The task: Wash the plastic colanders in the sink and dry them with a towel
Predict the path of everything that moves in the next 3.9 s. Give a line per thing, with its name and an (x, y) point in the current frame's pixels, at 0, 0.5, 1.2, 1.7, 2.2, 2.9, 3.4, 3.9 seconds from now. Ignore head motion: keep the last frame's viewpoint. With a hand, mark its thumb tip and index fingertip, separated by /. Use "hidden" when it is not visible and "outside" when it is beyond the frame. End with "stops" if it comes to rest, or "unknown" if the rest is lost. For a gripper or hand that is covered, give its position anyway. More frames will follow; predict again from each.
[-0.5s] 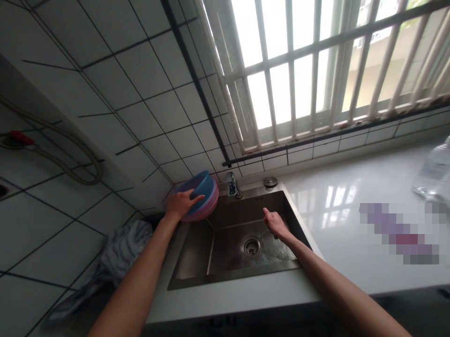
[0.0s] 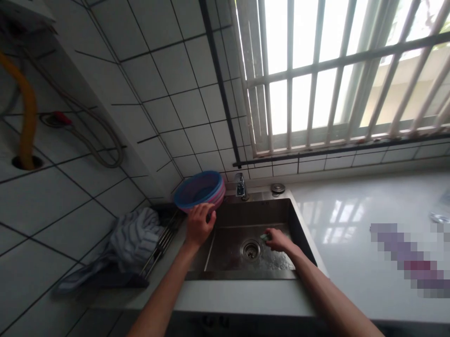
green scouring pad: (265, 238) (267, 193) (265, 187) (265, 187) (265, 187) hidden hidden hidden
striped white towel: (132, 240) (132, 240) (132, 240) (162, 213) (212, 168) (245, 188) (239, 175) (253, 208)
left hand: (215, 211)/(216, 206) (223, 239)/(226, 236) (160, 228)/(153, 222) unknown
right hand: (269, 245)/(264, 239) (262, 195)/(264, 188) (260, 227)/(256, 227) (259, 228)/(254, 228) (269, 218)/(248, 196) (271, 158)/(278, 159) (311, 140)/(295, 143) (284, 137)/(277, 127)

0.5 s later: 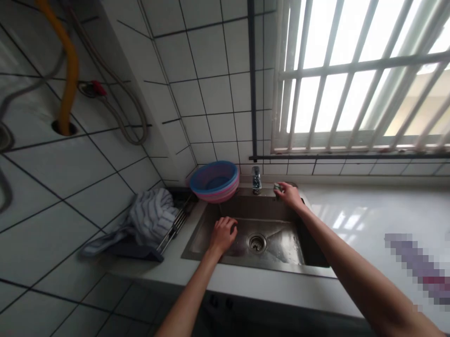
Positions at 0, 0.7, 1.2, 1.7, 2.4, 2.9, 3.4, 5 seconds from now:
striped white towel: (148, 219) (148, 219) (186, 195) (251, 153) (279, 178) (277, 164) (292, 196) (283, 187)
left hand: (235, 228)/(237, 225) (178, 208)/(172, 202) unknown
right hand: (276, 190)/(277, 184) (272, 220)/(267, 220) (271, 222)/(265, 221) (300, 209)/(273, 187) (311, 150)/(313, 153) (361, 135)/(337, 138) (337, 128)/(325, 119) (316, 166)/(331, 170)

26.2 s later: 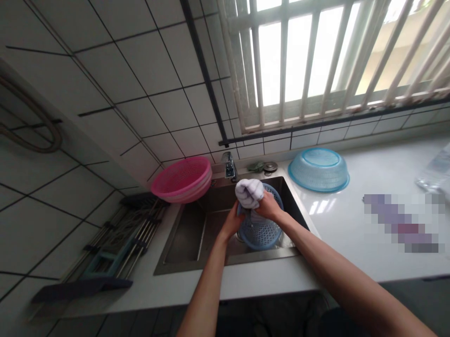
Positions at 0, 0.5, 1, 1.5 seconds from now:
striped white towel: (267, 194) (267, 188) (276, 189) (263, 188)
pale blue perforated colander: (260, 218) (259, 224) (250, 210) (251, 219)
left hand: (245, 215)/(246, 198) (248, 217)/(246, 200) (233, 208)/(235, 194) (241, 204)/(241, 196)

